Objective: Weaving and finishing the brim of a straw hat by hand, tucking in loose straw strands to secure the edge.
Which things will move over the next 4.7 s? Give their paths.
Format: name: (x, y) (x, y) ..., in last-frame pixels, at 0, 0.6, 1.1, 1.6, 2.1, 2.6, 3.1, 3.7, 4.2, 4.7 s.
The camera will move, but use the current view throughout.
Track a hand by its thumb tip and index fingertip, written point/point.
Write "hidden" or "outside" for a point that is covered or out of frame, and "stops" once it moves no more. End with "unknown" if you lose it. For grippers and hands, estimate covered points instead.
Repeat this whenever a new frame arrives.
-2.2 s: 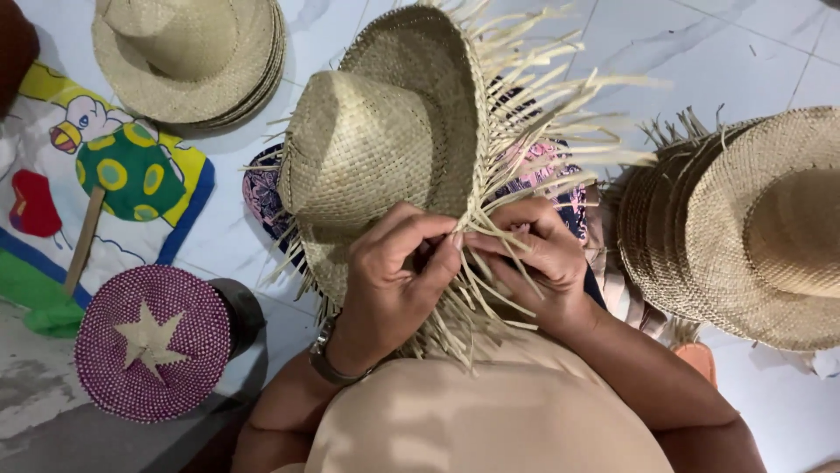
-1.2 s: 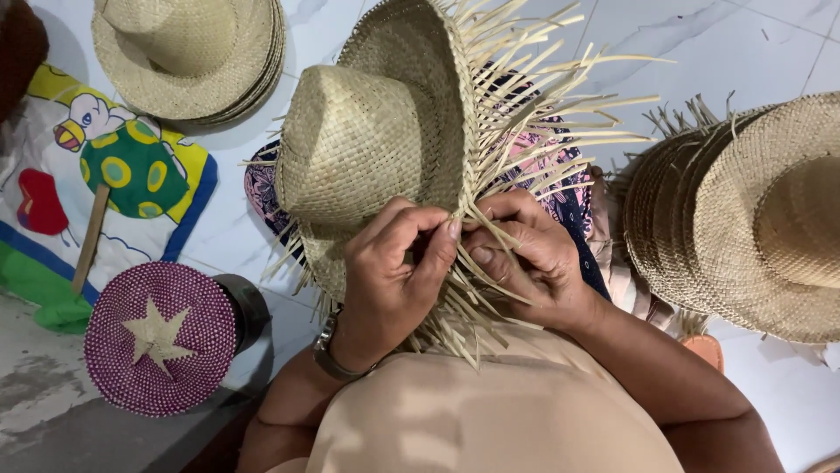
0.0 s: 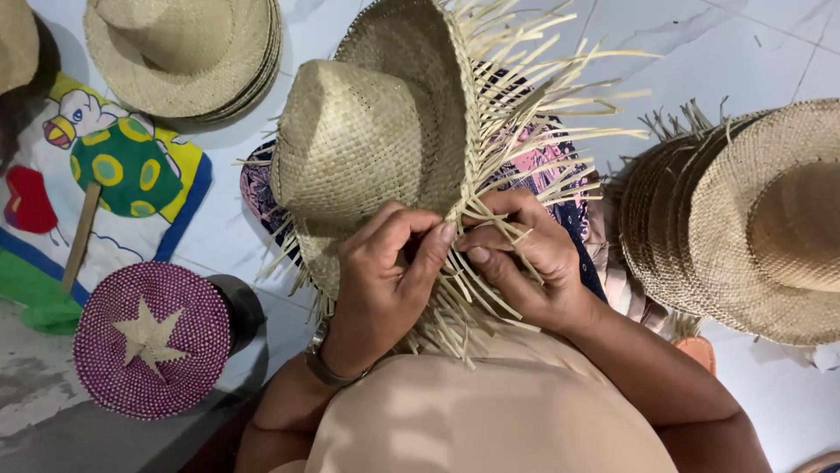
unfinished straw hat with loose fringe: (386, 151) (383, 149) (381, 146) (376, 146) (386, 143) (390, 145) (393, 147) (399, 137) stops
left hand: (446, 222)/(449, 229) (442, 215)/(445, 226) (440, 228)/(442, 213) (439, 217)/(447, 226) (440, 233)/(450, 207) (451, 216)/(454, 210) (462, 204)/(462, 209) (451, 217)/(453, 217) (463, 227)/(470, 220) (462, 227)/(467, 220)
right hand: (472, 251)/(461, 247) (468, 264)/(476, 270) (459, 248)/(456, 239) (460, 246)/(453, 248) (463, 242)/(464, 230) (472, 232)/(466, 218) (470, 243)/(466, 231) (493, 223)/(496, 212) (488, 236)/(483, 221) (479, 227)/(483, 208)

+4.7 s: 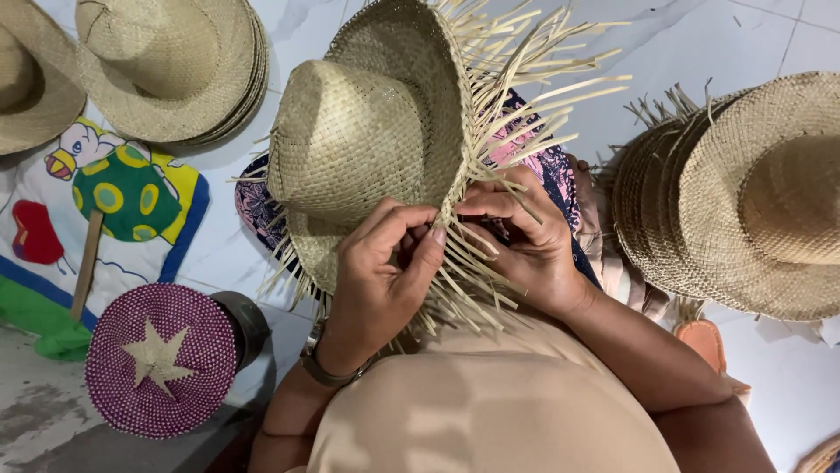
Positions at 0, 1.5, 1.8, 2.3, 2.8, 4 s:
left hand: (440, 228)/(445, 221) (434, 223)/(440, 212) (434, 225)/(438, 221) (433, 213)/(440, 224) stops
right hand: (460, 227)/(462, 208) (460, 244)/(462, 233) (456, 240)/(452, 231) (465, 234)/(453, 232) (459, 245)/(461, 245) (461, 245)/(464, 247)

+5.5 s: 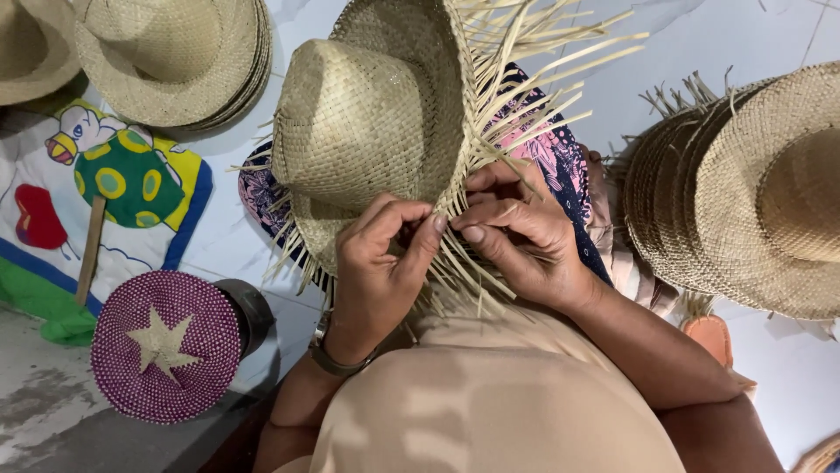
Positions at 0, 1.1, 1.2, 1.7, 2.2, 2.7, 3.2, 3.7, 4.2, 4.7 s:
right hand: (464, 228)/(458, 220) (452, 232)/(450, 219) (451, 231)/(449, 222) (457, 232)/(449, 231) (457, 231)/(461, 218) (458, 225)/(447, 217) (463, 230)/(458, 236) (446, 232)/(445, 222) (457, 233)/(449, 235) (463, 227)/(472, 219)

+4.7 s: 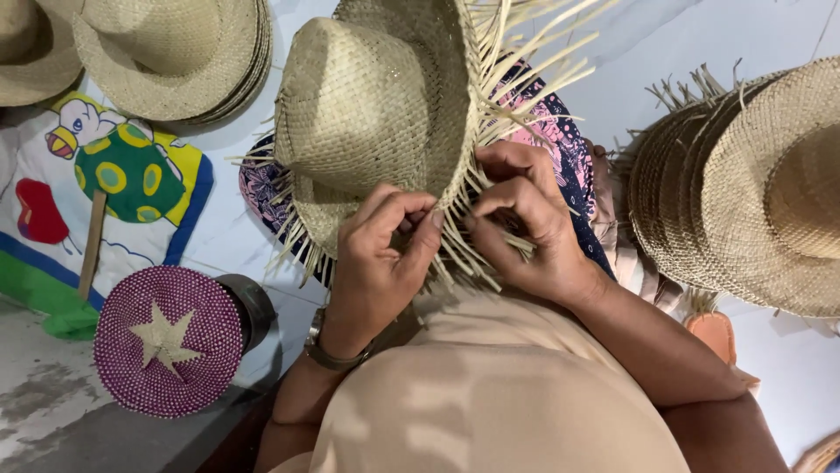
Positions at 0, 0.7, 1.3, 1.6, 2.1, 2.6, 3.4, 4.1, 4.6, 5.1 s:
unfinished straw hat with loose fringe: (381, 110) (385, 111) (419, 114) (428, 98) (373, 162) (362, 158) (408, 126) (395, 115) (382, 109) (380, 112)
left hand: (438, 203)/(443, 207) (441, 196)/(443, 209) (489, 210)/(501, 179) (415, 243)/(410, 217) (441, 303)/(432, 274) (499, 214)/(478, 185) (480, 243)/(481, 210) (445, 208)/(445, 205) (430, 209)/(434, 207) (428, 208)/(434, 209)
right hand: (466, 222)/(475, 214) (468, 217)/(461, 215) (516, 202)/(516, 190) (536, 177)/(527, 170) (514, 195)/(515, 181) (503, 199)/(501, 186) (504, 253)/(501, 239) (472, 240)/(465, 229) (457, 231)/(452, 229) (452, 234)/(454, 234)

